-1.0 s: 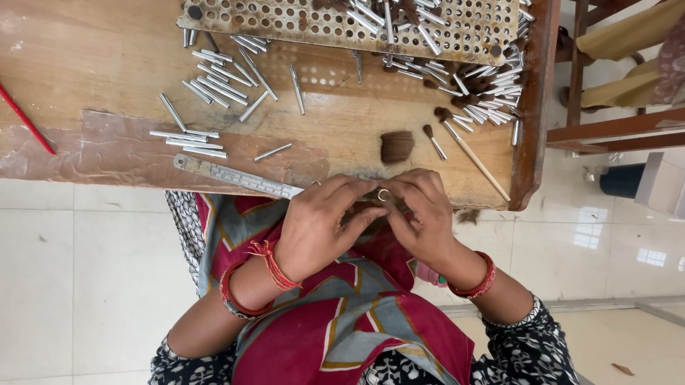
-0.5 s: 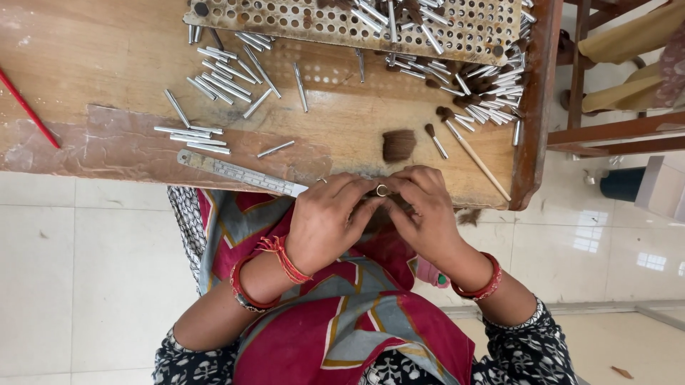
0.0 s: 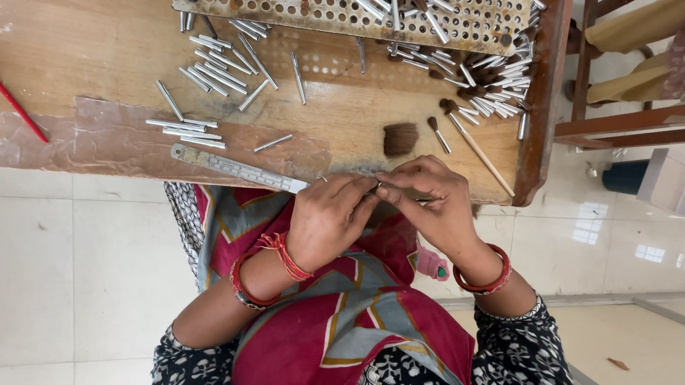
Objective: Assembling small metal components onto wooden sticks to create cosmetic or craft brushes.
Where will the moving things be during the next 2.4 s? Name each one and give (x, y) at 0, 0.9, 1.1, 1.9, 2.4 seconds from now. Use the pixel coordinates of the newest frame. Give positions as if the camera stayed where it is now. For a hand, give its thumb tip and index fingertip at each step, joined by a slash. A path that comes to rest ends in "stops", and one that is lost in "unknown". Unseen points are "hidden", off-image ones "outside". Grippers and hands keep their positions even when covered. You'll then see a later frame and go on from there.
tuft of brown bristles: (379, 187) (390, 224) (395, 224) (380, 231) (393, 219)
left hand: (374, 199)/(369, 185) (381, 224)/(388, 226) (381, 224)/(384, 227) (376, 234)/(378, 235) (194, 110)/(195, 107)
right hand: (384, 196)/(382, 178) (403, 227)/(401, 217) (410, 227)/(406, 216) (393, 235)/(385, 223) (405, 224)/(401, 213)

